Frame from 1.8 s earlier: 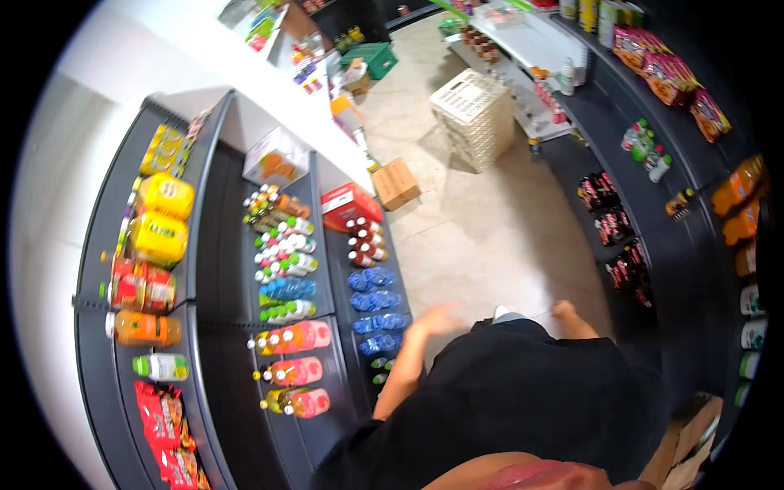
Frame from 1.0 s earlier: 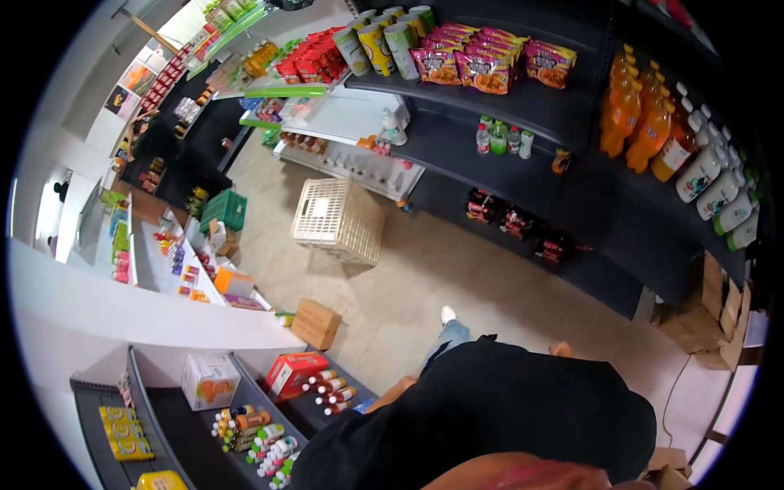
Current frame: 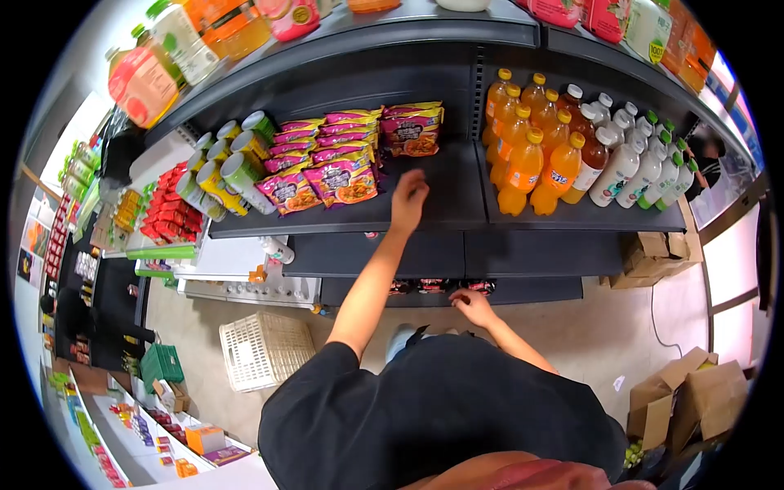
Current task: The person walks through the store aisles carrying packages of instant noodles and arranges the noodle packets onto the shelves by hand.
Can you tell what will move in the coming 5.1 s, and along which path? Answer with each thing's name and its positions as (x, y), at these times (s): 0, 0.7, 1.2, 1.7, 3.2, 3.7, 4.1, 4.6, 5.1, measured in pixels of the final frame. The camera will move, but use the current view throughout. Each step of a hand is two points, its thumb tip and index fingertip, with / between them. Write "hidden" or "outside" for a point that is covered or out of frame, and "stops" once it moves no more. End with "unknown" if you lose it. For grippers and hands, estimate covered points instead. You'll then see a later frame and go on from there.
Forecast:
purple and yellow instant noodle packet: (412, 136) (412, 136) (426, 132) (427, 134) (436, 147) (444, 163) (447, 165) (454, 186) (538, 348)
left hand: (425, 188)/(421, 173) (419, 158)/(386, 136) (419, 159)/(397, 141) (422, 159)/(400, 141) (416, 149)/(406, 142) (425, 153)/(423, 153) (430, 157)/(426, 156) (439, 174)/(439, 165) (540, 329)/(547, 321)
right hand: (455, 300)/(452, 297) (444, 168)/(450, 151) (430, 169)/(440, 146) (437, 148)/(454, 131) (449, 156)/(459, 151) (463, 180)/(470, 173) (466, 184)/(475, 177) (475, 208)/(487, 197) (536, 365)/(542, 357)

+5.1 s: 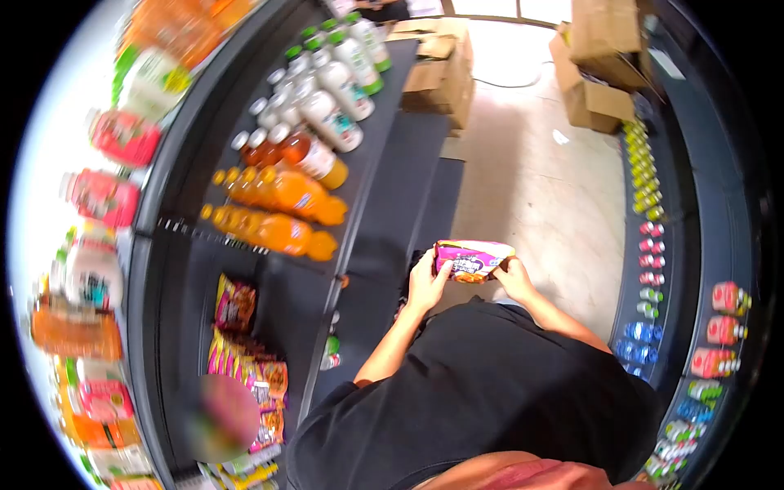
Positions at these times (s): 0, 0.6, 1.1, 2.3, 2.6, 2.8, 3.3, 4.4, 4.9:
purple and yellow instant noodle packet: (472, 261) (587, 249) (604, 213) (723, 259) hidden hidden hidden hidden hidden
left hand: (448, 261)/(443, 249) (580, 233)/(579, 221) (601, 194)/(602, 187) (719, 241)/(728, 239) unknown
right hand: (489, 265)/(484, 255) (597, 266)/(597, 261) (612, 234)/(613, 228) (717, 264)/(726, 272) unknown

